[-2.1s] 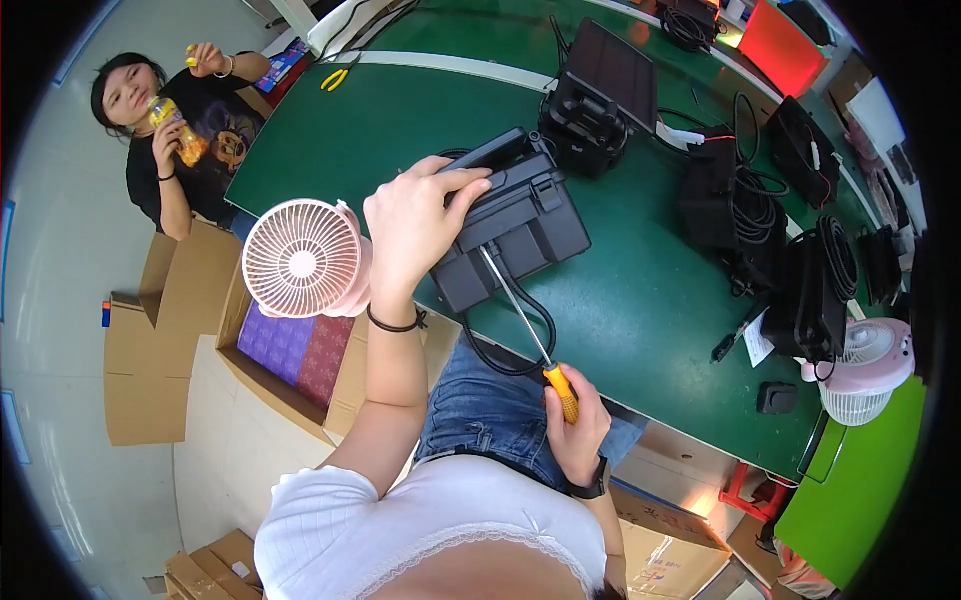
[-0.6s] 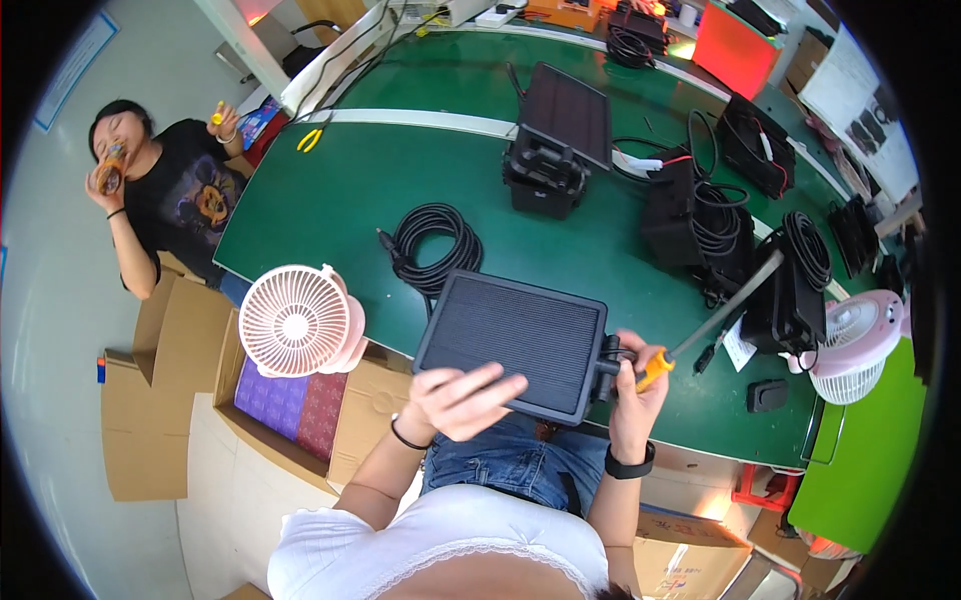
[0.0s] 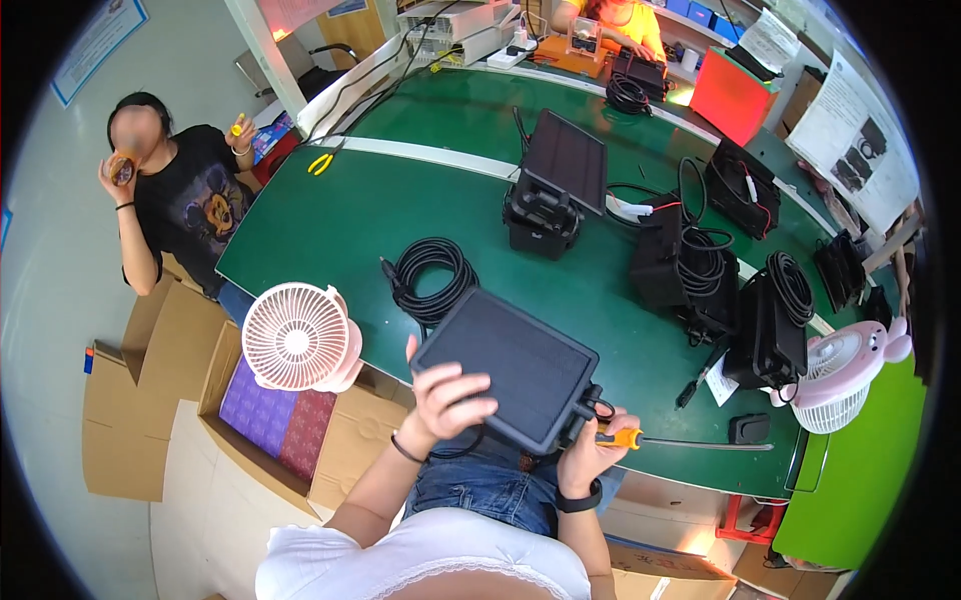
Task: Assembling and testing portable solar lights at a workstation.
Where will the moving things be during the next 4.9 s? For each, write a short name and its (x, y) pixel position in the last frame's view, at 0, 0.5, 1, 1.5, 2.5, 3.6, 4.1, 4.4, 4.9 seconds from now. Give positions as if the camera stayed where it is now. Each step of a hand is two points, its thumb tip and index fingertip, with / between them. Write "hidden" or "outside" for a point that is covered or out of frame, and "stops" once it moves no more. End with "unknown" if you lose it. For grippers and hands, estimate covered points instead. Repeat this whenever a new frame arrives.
yellow-handled screwdriver: (661, 441) (646, 424) (678, 404) (671, 400) (649, 383) (650, 373) stops
black solar light box: (506, 369) (501, 348) (430, 201) (357, 173) (362, 179) stops
black solar light box: (554, 183) (554, 183) (554, 183) (554, 183) (594, 279) (559, 343) stops
left hand: (490, 414)/(494, 405) (538, 431)/(553, 429) (468, 256)/(463, 214) (421, 183)/(407, 158) (589, 395)/(602, 332) (471, 377)/(476, 316) (491, 405)/(510, 308) (509, 369)/(507, 305) (515, 339)/(506, 286)
right hand: (584, 413)/(606, 426) (583, 408)/(599, 416) (631, 389)/(635, 401) (627, 390)/(632, 401) (606, 381)/(610, 389) stops

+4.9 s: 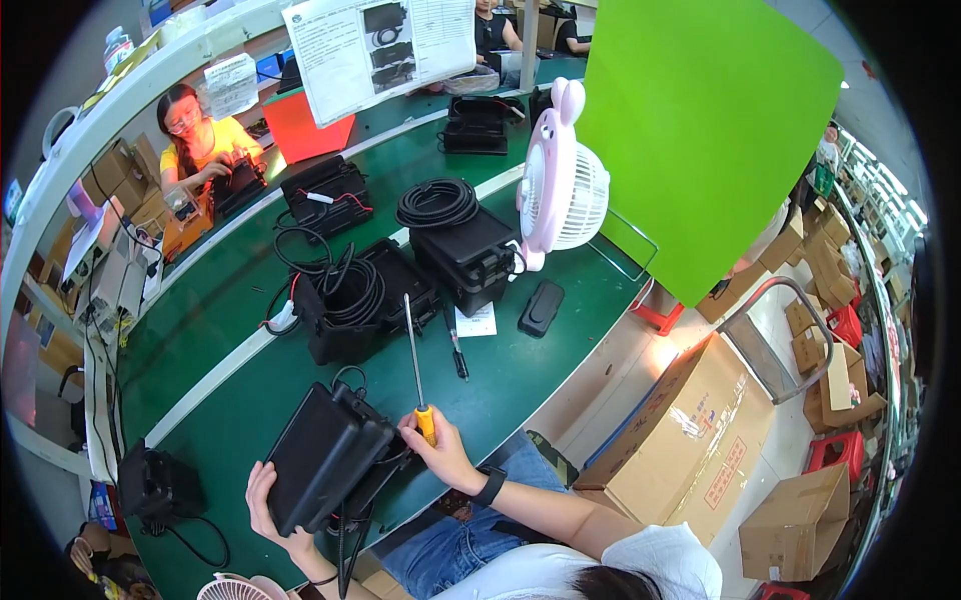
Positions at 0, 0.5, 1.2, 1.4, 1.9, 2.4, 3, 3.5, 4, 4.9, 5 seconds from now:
yellow-handled screwdriver: (419, 388) (415, 391) (430, 388) (438, 387) (435, 379) (436, 382) (434, 384) (432, 383) (440, 380) (381, 338) (400, 346)
black solar light box: (333, 457) (316, 443) (323, 438) (323, 438) (337, 439) (338, 437) (325, 441) (318, 446) (328, 441) (333, 455) (331, 453)
coiled black cable: hidden (352, 471) (364, 458) (367, 459) (221, 517) (260, 506) stops
left hand: (307, 496)/(269, 472) (264, 458)/(220, 443) (374, 490)/(344, 455) (371, 482)/(348, 455) (263, 525)/(232, 518) (309, 528)/(291, 509) (386, 526)/(379, 501) (301, 485)/(282, 472) (413, 480)/(366, 419) (403, 511)/(390, 477) (399, 502)/(381, 464)
right hand: (402, 429)/(411, 426) (400, 430)/(408, 426) (406, 432)/(416, 428) (415, 428)/(423, 424) (420, 419)/(422, 414) (425, 418)/(425, 414) (421, 422)/(421, 417) (417, 423)/(422, 416) (417, 423)/(427, 412) (350, 403)/(378, 386) (357, 415)/(384, 394)

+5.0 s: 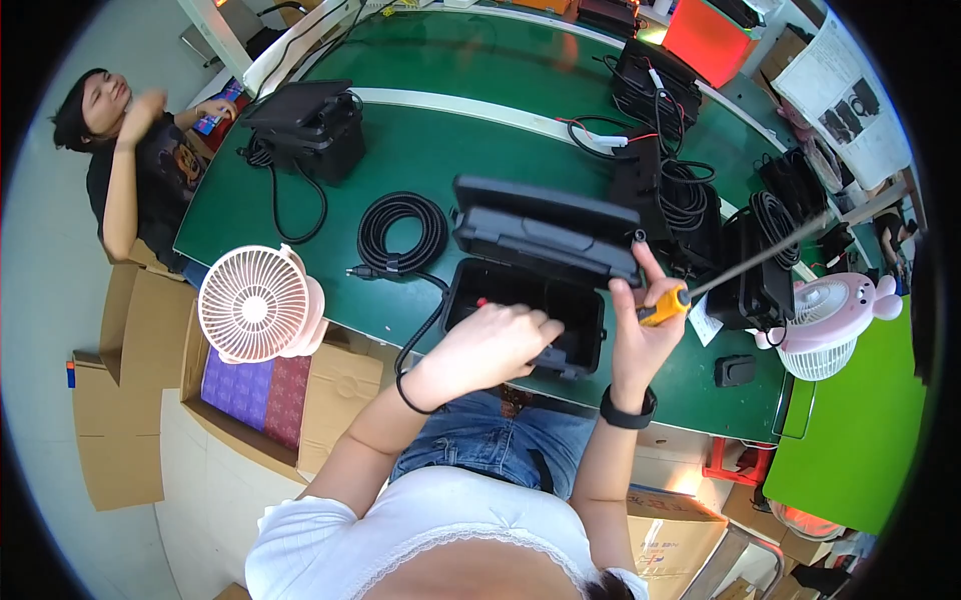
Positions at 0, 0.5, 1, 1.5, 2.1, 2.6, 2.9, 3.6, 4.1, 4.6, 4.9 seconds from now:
yellow-handled screwdriver: (703, 288) (686, 299) (666, 269) (654, 305) (656, 301) (656, 318) (660, 317) (663, 296) (644, 274) (649, 276) (652, 276)
left hand: (522, 363)/(555, 325) (509, 340)/(511, 296) (507, 318)/(478, 263) (488, 305)/(438, 277) (471, 294)/(449, 270) (470, 284)/(450, 266) (472, 284)/(452, 267) (474, 284)/(453, 279) (484, 285)/(436, 219) (490, 296)/(444, 224) (489, 292)/(443, 226)
right hand: (608, 280)/(644, 295) (594, 291)/(632, 303) (592, 280)/(621, 296) (552, 339)/(609, 325) (560, 321)/(610, 317) (561, 330)/(607, 336) (559, 332)/(606, 332) (575, 303)/(615, 311) (592, 300)/(624, 275) stops

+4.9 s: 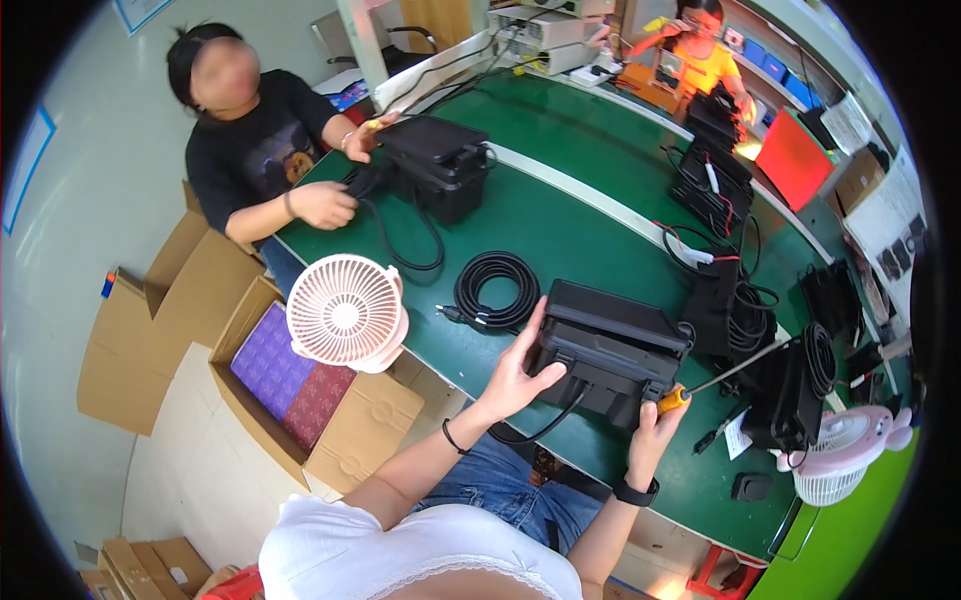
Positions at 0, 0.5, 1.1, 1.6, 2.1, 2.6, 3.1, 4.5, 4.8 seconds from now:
yellow-handled screwdriver: (703, 385) (697, 382) (661, 411) (620, 419) (615, 415) (600, 415) (601, 411) (662, 426) (631, 417)
black solar light box: (607, 352) (600, 350) (604, 317) (610, 312) (613, 312) (611, 309) stops
left hand: (563, 367)/(537, 297) (556, 363)/(530, 299) (558, 312)/(532, 277) (553, 334)/(539, 279) (599, 287)/(617, 263) (598, 278)/(617, 273) (596, 280)/(615, 273) (621, 315)/(616, 273) (622, 284)/(616, 264)
right hand: (643, 398)/(674, 381) (640, 390)/(665, 376) (638, 438)/(644, 432) (618, 455)/(635, 429) (609, 451)/(630, 426) (612, 440)/(585, 423) (603, 442)/(588, 422) (648, 464)/(656, 439) (621, 450)/(637, 425)

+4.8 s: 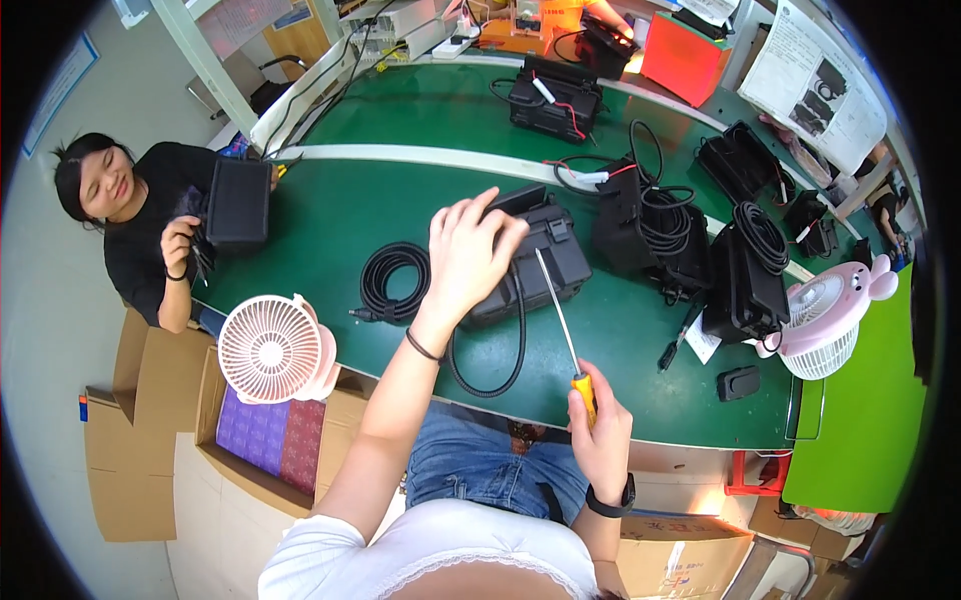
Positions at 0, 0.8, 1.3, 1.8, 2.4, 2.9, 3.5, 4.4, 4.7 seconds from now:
yellow-handled screwdriver: (574, 357) (540, 358) (548, 365) (653, 338) (629, 327) (624, 326) (601, 347) (616, 337) (608, 333)
black solar light box: (514, 255) (515, 256) (517, 253) (519, 291) (396, 216) (328, 166) (313, 169) stops
black solar light box: (556, 99) (556, 99) (556, 99) (556, 99) (556, 99) (556, 99) (556, 99) (558, 93) (496, 166)
coiled black cable: (398, 280) (398, 280) (398, 280) (398, 280) (332, 246) (288, 235) (193, 229) stops
coiled black cable: hidden hidden hidden hidden hidden hidden hidden (501, 124) (469, 178)
left hand: (518, 232)/(507, 215) (489, 222)/(495, 212) (494, 233)/(500, 219) (531, 378)/(544, 338) (414, 280)/(421, 237) (346, 194)/(349, 172) (481, 177)/(480, 140) (490, 192)/(481, 189) (498, 255)/(488, 250)
right hand: (575, 393)/(583, 363) (546, 396)/(562, 365) (560, 398)/(546, 377) (648, 368)/(644, 349) (616, 355)/(624, 337) (613, 357)/(621, 339) (595, 378)/(604, 357) (604, 366)/(612, 347) (601, 362)/(607, 341)

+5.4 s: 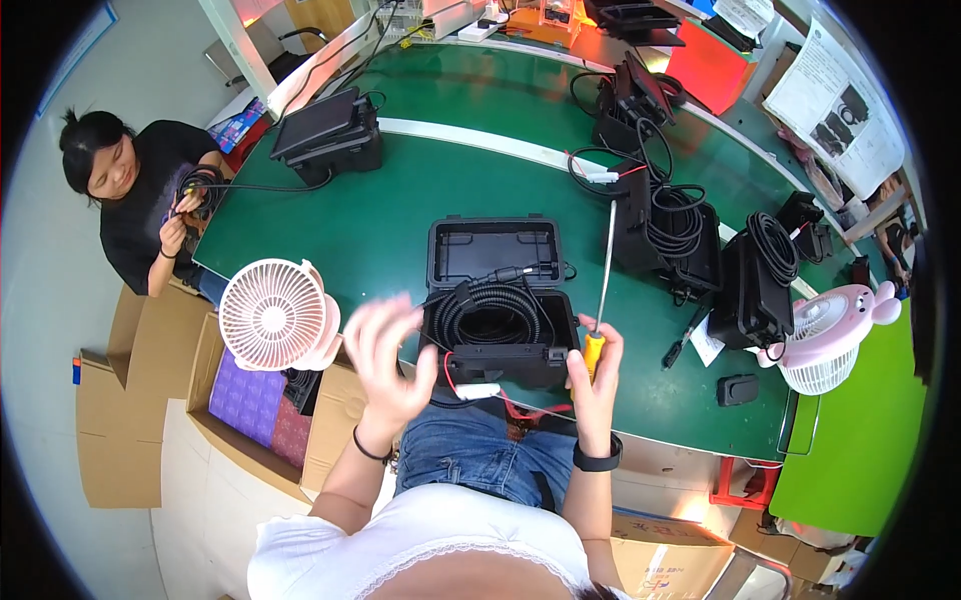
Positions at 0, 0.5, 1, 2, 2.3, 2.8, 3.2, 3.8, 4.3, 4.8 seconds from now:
yellow-handled screwdriver: (599, 315) (630, 317) (629, 348) (631, 338) (627, 338) (626, 338) (626, 338) (620, 246) (660, 245) (660, 281)
black solar light box: (500, 300) (542, 288) (540, 293) (538, 287) (538, 287) (538, 285) (540, 285) (539, 296) (528, 287) (535, 278)
coiled black cable: (488, 315) (534, 309) (418, 232) (371, 242) stops
left hand: (435, 349)/(426, 314) (510, 317)/(513, 277) (405, 262)/(391, 239) (465, 304)/(463, 297) (456, 280)/(466, 272) (452, 314)/(482, 287) (534, 335)/(536, 290) (510, 371)/(579, 344) (509, 383)/(567, 339) (516, 360)/(537, 300)
right hand: (570, 354)/(600, 326) (607, 343)/(619, 326) (593, 374)/(614, 351) (597, 361)/(620, 333) (593, 361)/(616, 333) (591, 360)/(614, 335) (591, 360)/(613, 335) (609, 270)/(628, 255) (609, 273)/(640, 251) (613, 297)/(639, 282)

